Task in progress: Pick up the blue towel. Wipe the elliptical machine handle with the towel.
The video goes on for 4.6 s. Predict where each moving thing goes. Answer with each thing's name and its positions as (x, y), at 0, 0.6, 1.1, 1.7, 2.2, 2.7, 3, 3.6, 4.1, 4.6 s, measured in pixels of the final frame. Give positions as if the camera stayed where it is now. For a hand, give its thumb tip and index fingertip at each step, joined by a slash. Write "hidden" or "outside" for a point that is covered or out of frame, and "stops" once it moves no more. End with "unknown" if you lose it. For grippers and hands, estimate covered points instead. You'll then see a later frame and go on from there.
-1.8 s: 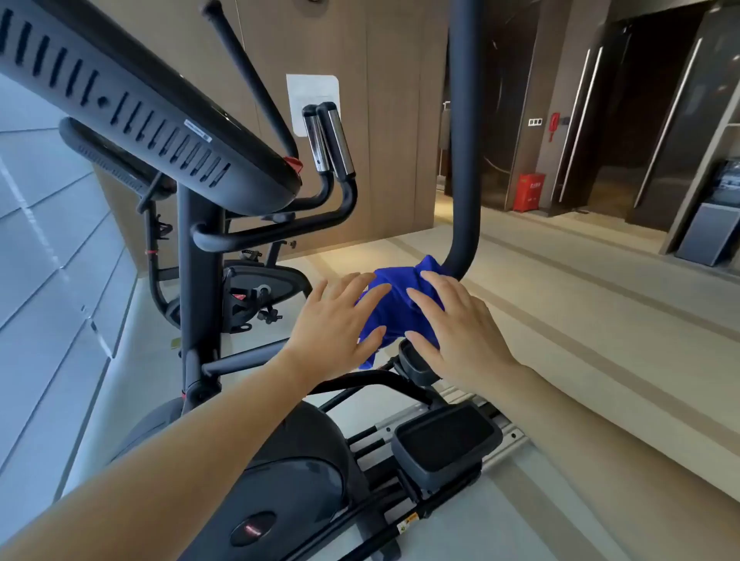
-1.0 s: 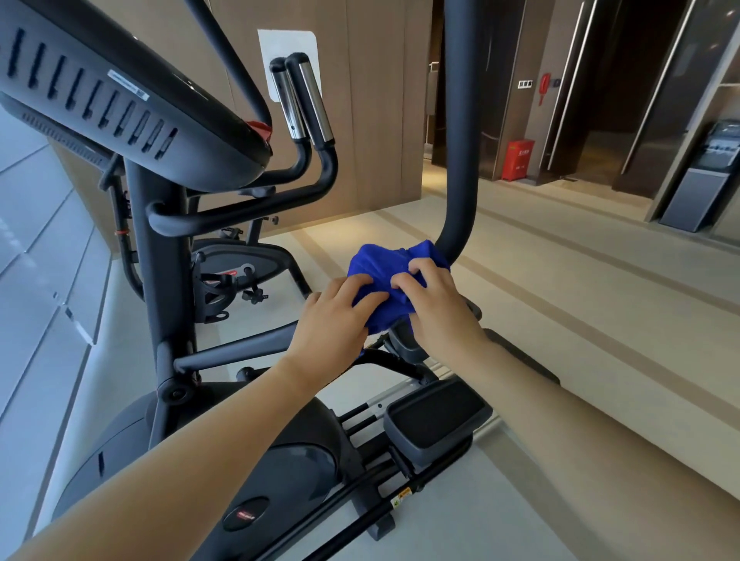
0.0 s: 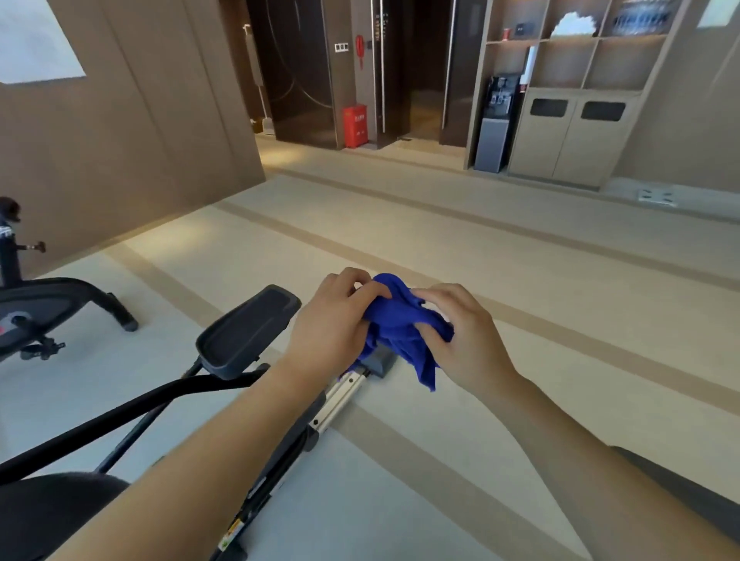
blue towel: (399, 324) (422, 229) (446, 181) (426, 138) (363, 128) (302, 121) (271, 116) (186, 122) (126, 138) (54, 134)
left hand: (360, 311)/(384, 290) (409, 227)/(417, 214) (432, 179)/(443, 173) (415, 140)/(422, 134) (353, 134)/(357, 129) (288, 123)/(292, 119) (258, 117)/(261, 114) (172, 122)/(176, 119) (107, 141)/(108, 139) (35, 136)/(39, 133)
right hand: (426, 319)/(412, 292) (442, 230)/(428, 218) (457, 185)/(450, 172) (429, 141)/(423, 136) (364, 127)/(359, 126) (299, 118)/(296, 117) (269, 120)/(263, 116) (180, 125)/(179, 122) (113, 130)/(112, 128) (54, 132)/(49, 128)

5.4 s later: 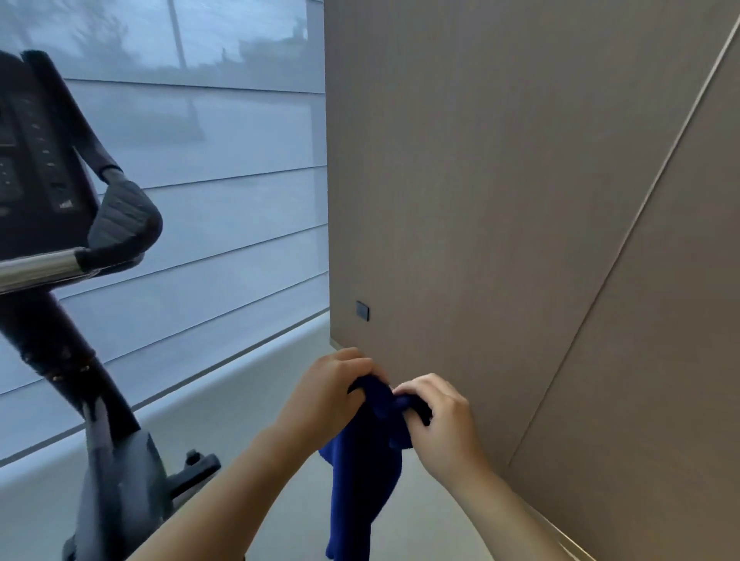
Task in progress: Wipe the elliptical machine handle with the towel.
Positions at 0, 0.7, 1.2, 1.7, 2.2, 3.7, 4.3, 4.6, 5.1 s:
blue towel: (367, 451) (365, 290) (317, 270) (213, 239) (143, 260) (159, 228) (139, 180) (111, 138) (85, 142)
left hand: (352, 388)/(386, 386) (342, 263)/(352, 250) (296, 240)/(305, 235) (159, 172)/(177, 165) (104, 213)/(107, 204) (116, 204)/(121, 199) (69, 120)/(91, 115) (25, 72)/(30, 51) (44, 91)/(37, 74)
right hand: (408, 407)/(390, 401) (380, 255)/(370, 252) (326, 236)/(321, 228) (223, 180)/(216, 172) (132, 228)/(119, 200) (154, 207)/(139, 200) (125, 128)/(114, 123) (75, 66)/(54, 51) (60, 113)/(40, 69)

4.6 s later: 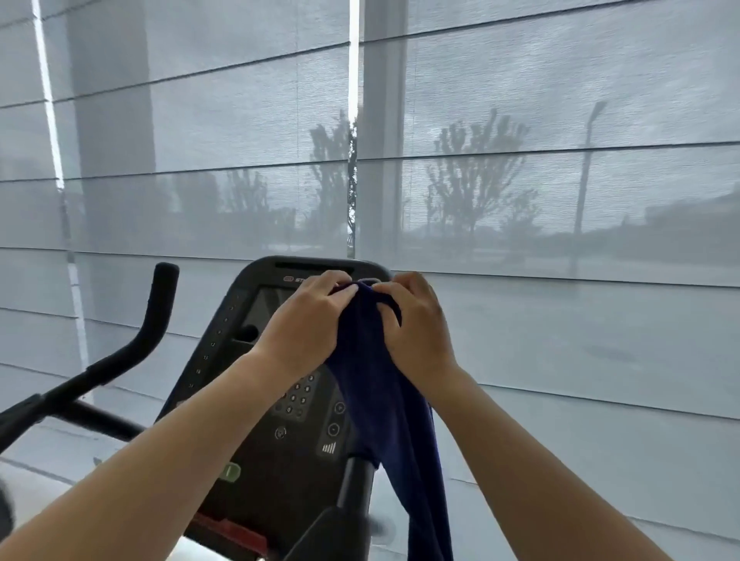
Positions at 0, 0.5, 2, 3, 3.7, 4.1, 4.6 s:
blue towel: (388, 399) (359, 395) (375, 408) (378, 476) (384, 393) (375, 385) (384, 431)
left hand: (334, 309)/(354, 283) (345, 328)/(352, 306) (337, 361)/(364, 335) (350, 420)/(376, 395) (355, 362)/(365, 301) (353, 353)/(371, 290) (352, 394)/(379, 351)
right hand: (388, 301)/(376, 282) (357, 349)/(358, 301) (375, 365)/(367, 330) (382, 445)/(367, 400) (402, 348)/(388, 322) (372, 359)/(360, 317) (391, 415)/(373, 375)

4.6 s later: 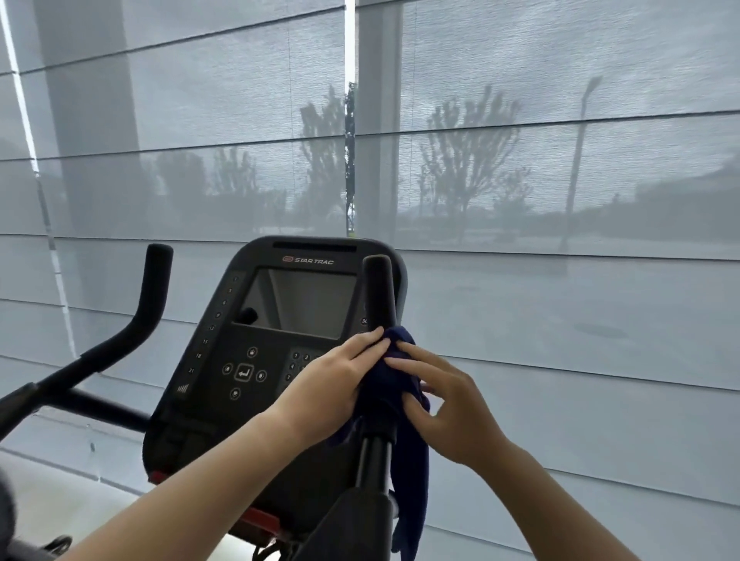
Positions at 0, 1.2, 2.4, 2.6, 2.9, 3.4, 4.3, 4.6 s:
blue towel: (399, 411) outside outside outside outside outside outside outside
left hand: (365, 375)/(391, 330) (307, 545)/(319, 473) outside/(292, 508) outside/(297, 524) outside outside outside outside
right hand: (406, 394)/(386, 354) (329, 493)/(315, 448) outside/(332, 520) outside/(336, 521) outside outside outside outside

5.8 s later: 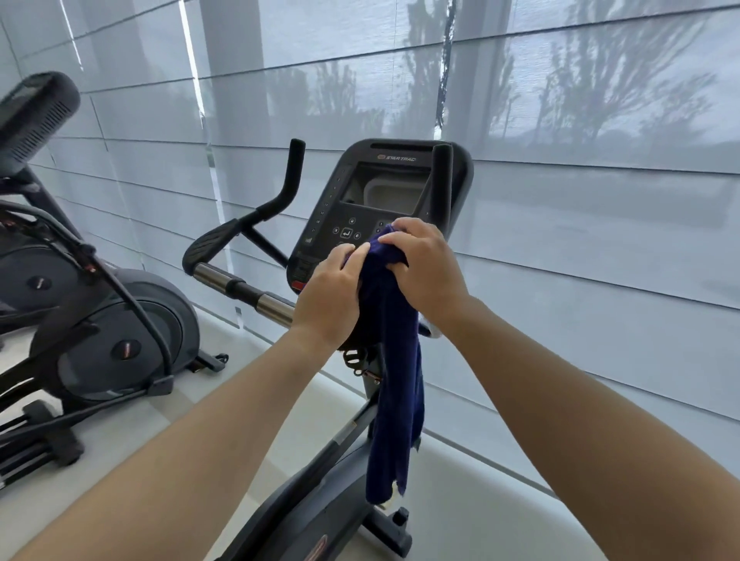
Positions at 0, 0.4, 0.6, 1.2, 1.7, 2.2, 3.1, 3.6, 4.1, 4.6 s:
blue towel: (393, 341) (398, 334) (400, 341) (355, 404) (371, 420) (367, 343) (387, 341) (416, 337) (399, 350) (378, 351)
left hand: (356, 277)/(362, 243) (389, 300)/(375, 281) (397, 313)/(383, 296) (324, 294)/(343, 295) (333, 271)/(350, 274) (341, 255)/(347, 242) (381, 302)/(370, 280) (442, 273)/(421, 234) (428, 285)/(406, 253) (395, 357)/(359, 273)
right hand: (398, 258)/(382, 235) (402, 291)/(397, 274) (401, 305)/(394, 279) (447, 298)/(431, 293) (463, 293)/(423, 290) (405, 256)/(398, 232) (387, 284)/(373, 278) (444, 250)/(435, 246) (431, 264)/(415, 255) (374, 297)/(370, 276)

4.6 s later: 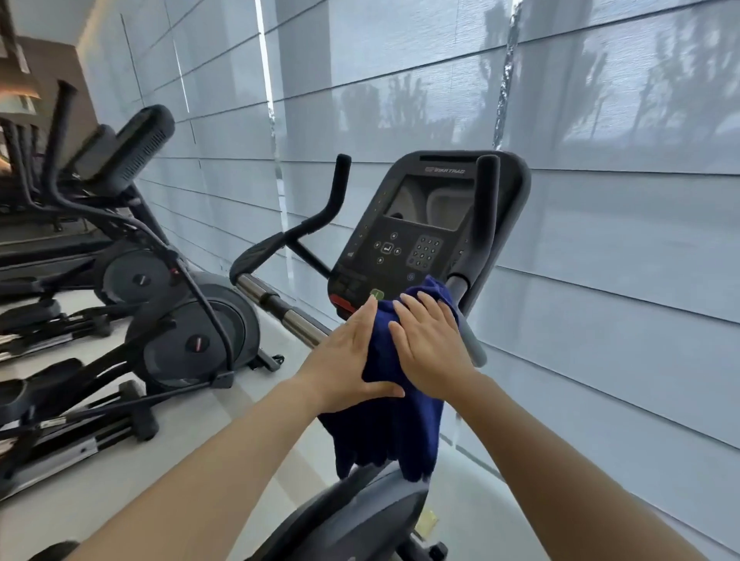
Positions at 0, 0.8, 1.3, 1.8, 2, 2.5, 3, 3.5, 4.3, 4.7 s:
blue towel: (393, 382) (352, 398) (359, 390) (360, 383) (355, 388) (331, 382) (316, 379) (294, 351) (266, 349) (282, 332)
left hand: (409, 392)/(378, 296) (314, 362)/(337, 308) (327, 364)/(332, 313) (318, 372)/(328, 315) (315, 365)/(327, 310) (306, 343)/(319, 301) (303, 326)/(317, 296) (286, 317)/(297, 282) (277, 315)/(287, 276) (282, 318)/(293, 299)
right hand: (393, 322)/(394, 298) (320, 369)/(354, 326) (326, 359)/(350, 338) (326, 355)/(340, 341) (323, 357)/(340, 341) (319, 342)/(330, 331) (300, 337)/(314, 321) (295, 318)/(302, 310) (271, 327)/(305, 303) (276, 322)/(301, 313)

